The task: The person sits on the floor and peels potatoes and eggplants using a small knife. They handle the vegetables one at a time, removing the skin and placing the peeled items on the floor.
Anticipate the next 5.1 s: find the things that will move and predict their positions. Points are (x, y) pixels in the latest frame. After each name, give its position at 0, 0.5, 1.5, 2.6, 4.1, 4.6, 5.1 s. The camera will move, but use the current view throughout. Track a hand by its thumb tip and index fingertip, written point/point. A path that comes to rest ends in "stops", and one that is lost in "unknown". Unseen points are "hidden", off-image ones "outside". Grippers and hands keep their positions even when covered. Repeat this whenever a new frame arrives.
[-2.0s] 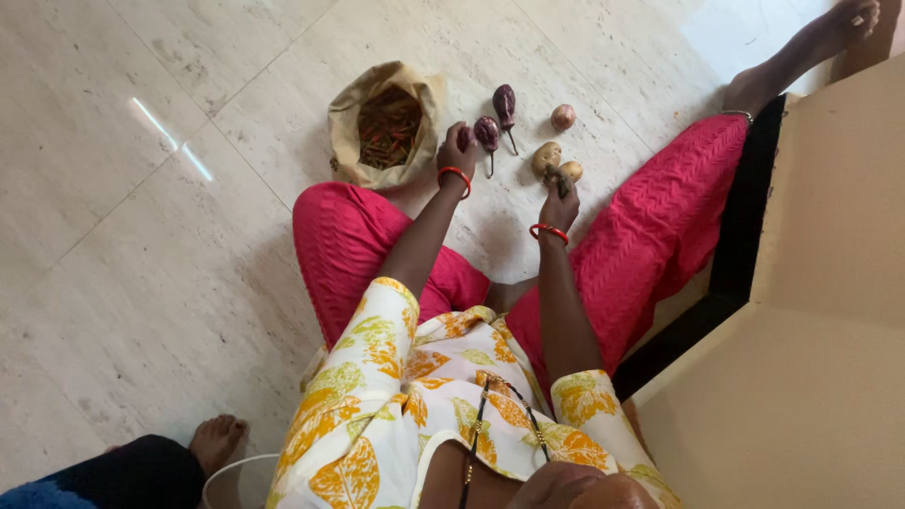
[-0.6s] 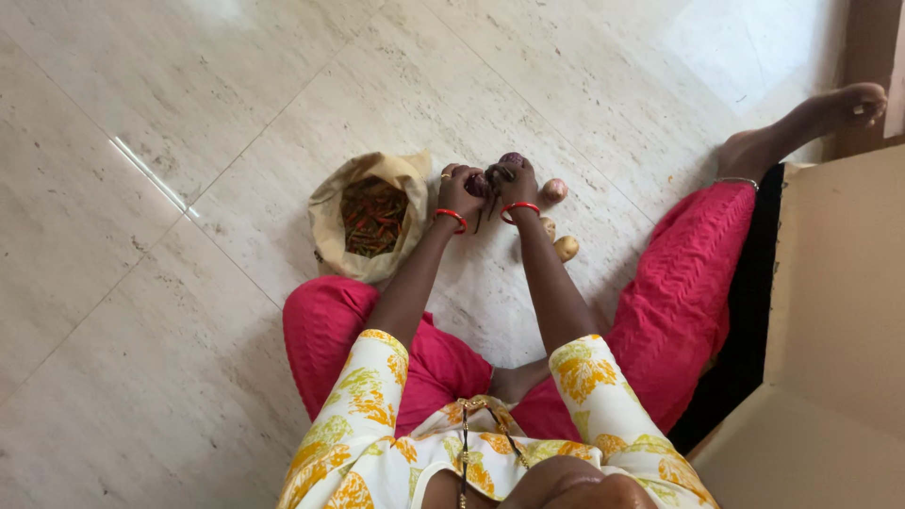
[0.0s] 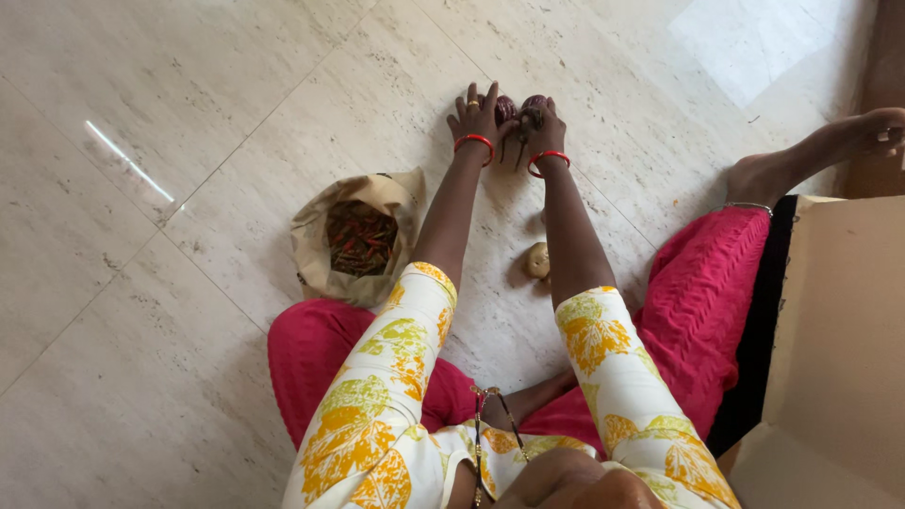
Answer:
round striped eggplant with stem: (503, 109) (519, 115) (482, 180) stops
long dark eggplant with stem: (533, 109) (543, 127) stops
small pink onion: (551, 211) (551, 211) (576, 101) (542, 174) stops
oval brown potato: (537, 260) (537, 260) (538, 222) (625, 114) (587, 172) stops
small dark scrub pad: (523, 126) (630, 206) hidden (617, 126) hidden hidden hidden
left hand: (514, 124)/(492, 83) (524, 152)/(514, 106) (577, 109)/(565, 79) (535, 252)/(529, 201) (347, 338)/(308, 344) (323, 332)/(276, 340) (371, 239)/(352, 227)
right hand: (524, 111)/(530, 98) (616, 193)/(608, 189) (520, 245)/(525, 227) (600, 133)/(607, 109) (465, 188)/(473, 184) (491, 209)/(484, 206) (536, 217)/(521, 211)

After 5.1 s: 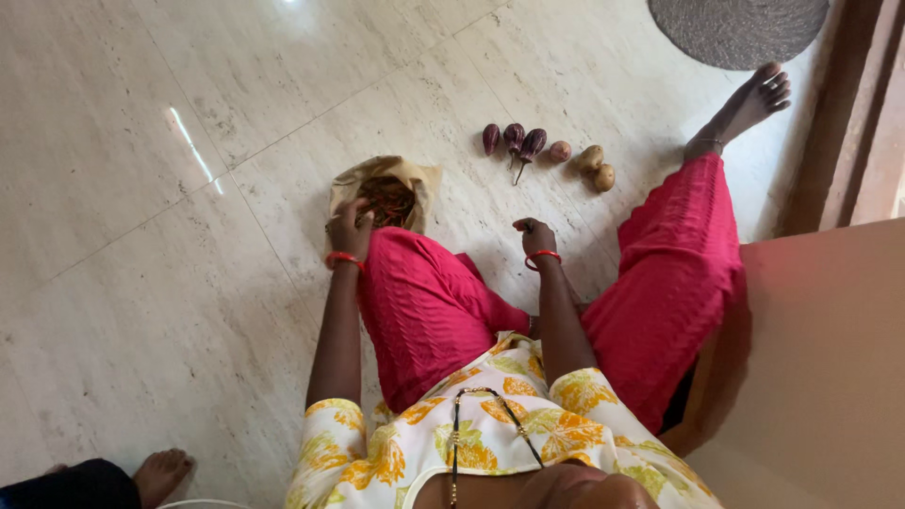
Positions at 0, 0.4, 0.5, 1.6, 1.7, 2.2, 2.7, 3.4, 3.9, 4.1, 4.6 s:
small stemless purple eggplant: (491, 139) (491, 139) (491, 139) (491, 139) (491, 139) (491, 139) (491, 139) (491, 139) (491, 139) (491, 139) (440, 139)
long dark eggplant with stem: (533, 144) (533, 144) (533, 144) (533, 144) (533, 144) (533, 144) (533, 144) (533, 144) (533, 144) (533, 144) (486, 148)
oval brown potato: (590, 158) (590, 158) (590, 158) (590, 158) (590, 158) (590, 158) (590, 158) (590, 158) (590, 158) (561, 172) (552, 176)
left hand: (371, 216)/(357, 202) (539, 300)/(547, 293) (534, 307)/(533, 305) (406, 205)/(406, 198) (408, 202)/(408, 192) (293, 277)/(269, 273) (327, 395)/(290, 414) (272, 347)/(245, 356) (456, 194)/(451, 154) (491, 187)/(499, 138) (491, 166)/(491, 135)
right hand: (526, 231)/(514, 224) (536, 225)/(524, 223) (536, 223)/(523, 218) (463, 271)/(455, 266) (465, 249)/(457, 245) (497, 254)/(497, 253) (442, 272)/(439, 272) (470, 293)/(464, 287) (521, 178)/(523, 175) (556, 178)/(574, 160) (540, 192)/(562, 162)

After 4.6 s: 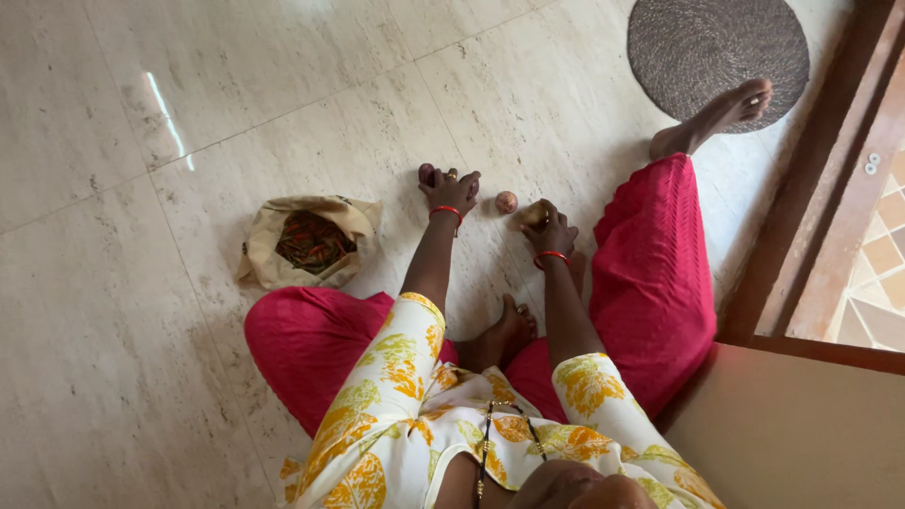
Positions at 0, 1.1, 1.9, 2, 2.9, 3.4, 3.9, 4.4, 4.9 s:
small stemless purple eggplant: (427, 174) hidden (450, 197) (450, 197) (450, 197) (453, 202) (456, 207) (450, 217) (450, 217)
round striped eggplant with stem: hidden (447, 199) (479, 200) stops
long dark eggplant with stem: (471, 185) (464, 202) (501, 191) stops
oval brown potato: (533, 215) (518, 210) (543, 195) stops
small dark scrub pad: hidden hidden (595, 164) (661, 172) hidden hidden hidden hidden hidden
left hand: (474, 203)/(475, 174) (461, 210)/(450, 186) (445, 221)/(438, 187) (462, 226)/(460, 202) (539, 283)/(534, 284) (459, 189)/(452, 167) (456, 210)/(459, 185) (373, 199)/(372, 196) (373, 225)/(371, 227)
right hand: (520, 231)/(541, 203) (511, 227)/(526, 194) (584, 154)/(602, 140) (644, 151)/(648, 145) (514, 224)/(511, 220) (518, 232)/(507, 221) (497, 279)/(492, 279) (502, 246)/(500, 244) (495, 260)/(496, 258)

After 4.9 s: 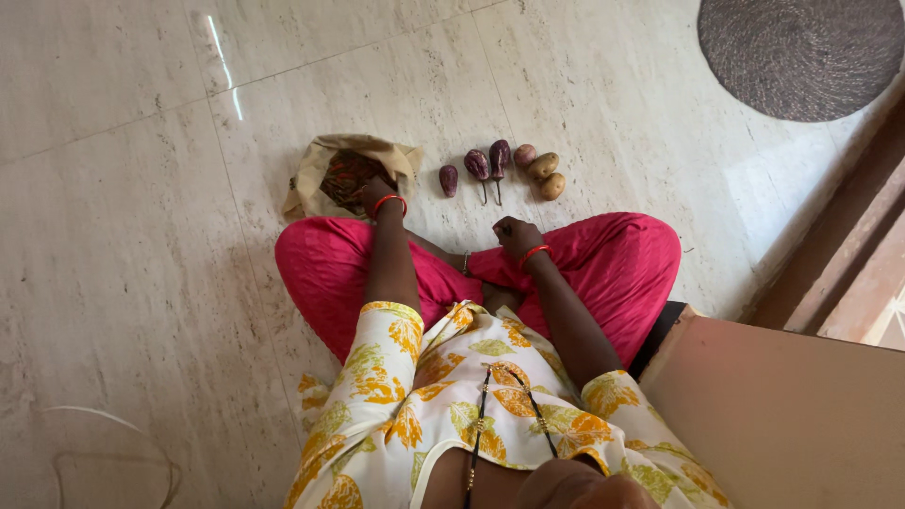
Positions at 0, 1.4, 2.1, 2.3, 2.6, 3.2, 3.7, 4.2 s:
small dark scrub pad: hidden (472, 227) (483, 223) (481, 226) (497, 212) (479, 220) (478, 224) (525, 216)
curved greenish-brown chili: hidden hidden (474, 224) (472, 223) (473, 226) (471, 218) (471, 221) (459, 204)
left hand: (375, 178)/(373, 180) (475, 228)/(472, 221) (471, 218)/(470, 211) (470, 217)/(473, 210) (468, 215)/(472, 212) (474, 215)/(470, 214) (465, 207)/(463, 208) (447, 190)/(444, 192)
right hand: (494, 229)/(496, 228) (483, 233)/(471, 210) (470, 220)/(478, 231) (469, 217)/(474, 236) (489, 204)/(485, 214) (473, 221)/(469, 203) (476, 225)/(475, 220) (516, 214)/(516, 213)

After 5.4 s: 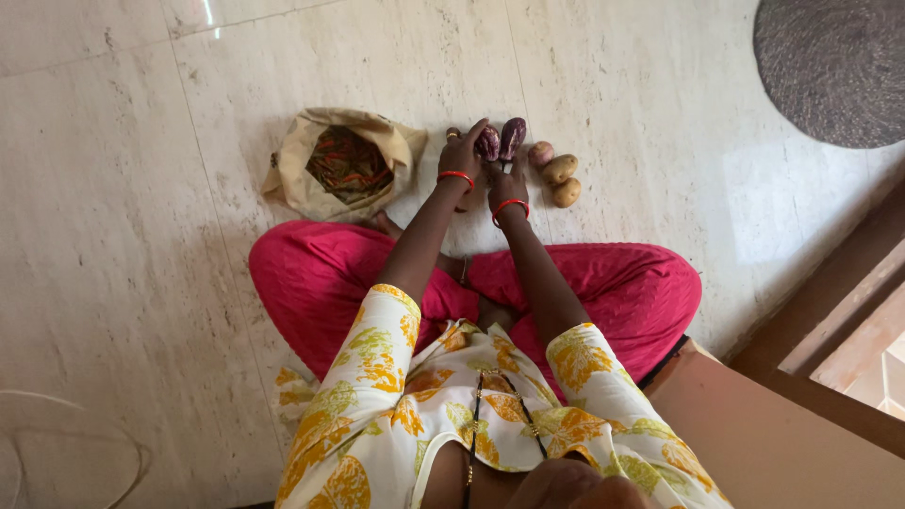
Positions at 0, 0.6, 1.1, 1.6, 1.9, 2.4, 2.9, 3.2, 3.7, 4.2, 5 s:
round striped eggplant with stem: (488, 141) (483, 121) stops
small pink onion: (540, 154) (540, 154) (543, 144) (545, 136) (547, 132) (540, 147) (540, 147) (527, 163) (503, 194) stops
oval brown potato: (560, 168) (560, 168) (582, 166) (587, 173) (564, 162) stops
small dark scrub pad: hidden hidden hidden hidden hidden hidden hidden hidden hidden (525, 218) (484, 213)
red chili: hidden hidden hidden hidden hidden hidden hidden hidden hidden (396, 151) (466, 211)
left hand: (475, 155)/(485, 117) (474, 139)/(468, 96) (556, 159)/(566, 149) (550, 147)/(560, 139) (538, 150)/(557, 132) (385, 151)/(383, 141) (369, 156)/(360, 156) (376, 165)/(370, 160) (369, 137)/(365, 152) (390, 153)/(378, 139) (484, 213)/(473, 202)
right hand: (498, 181)/(483, 159) (527, 167)/(516, 149) (553, 183)/(585, 166) (550, 185)/(586, 162) (549, 204)/(580, 187) (554, 193)/(587, 175) (540, 166)/(559, 142) (532, 153)/(544, 147) (504, 202)/(516, 183) (526, 211)/(532, 188) (492, 209)/(488, 199)

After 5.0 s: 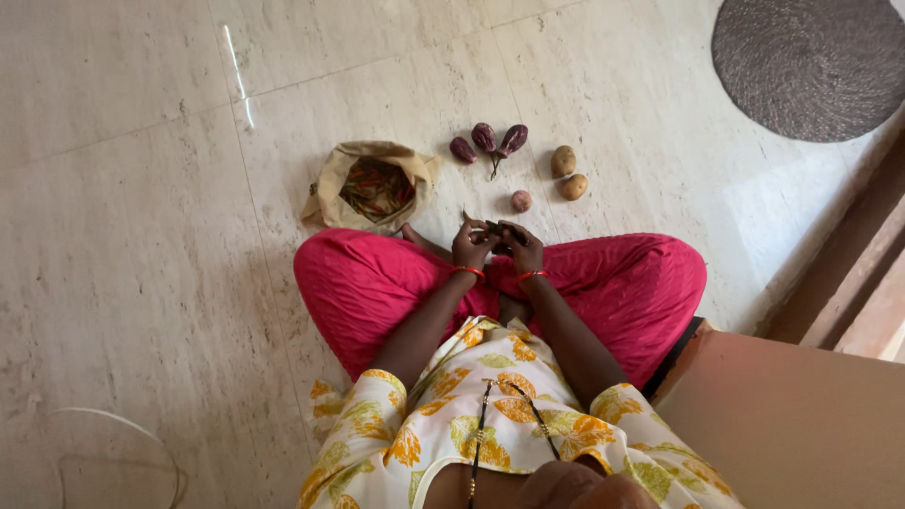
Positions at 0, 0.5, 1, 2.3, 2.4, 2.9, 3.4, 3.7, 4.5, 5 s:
small dark scrub pad: (498, 233) (499, 233) (496, 232) (515, 226) (507, 223) (492, 225) (490, 228) (513, 220) (492, 230) (521, 217)
left hand: (498, 234)/(487, 224) (481, 225)/(469, 219) (491, 230)/(484, 228) (481, 219)/(479, 219) (482, 220)/(479, 220) (475, 217)/(472, 217) (479, 220)/(477, 219) (483, 223)/(480, 223) (478, 218)/(474, 217) (478, 219)/(474, 217)
right hand: (505, 228)/(501, 220) (508, 222)/(502, 220) (493, 224)/(489, 217) (518, 209)/(522, 206) (511, 214)/(518, 211) (491, 226)/(499, 221) (491, 231)/(498, 224) (508, 214)/(516, 207) (478, 228)/(481, 235) (510, 210)/(511, 210)

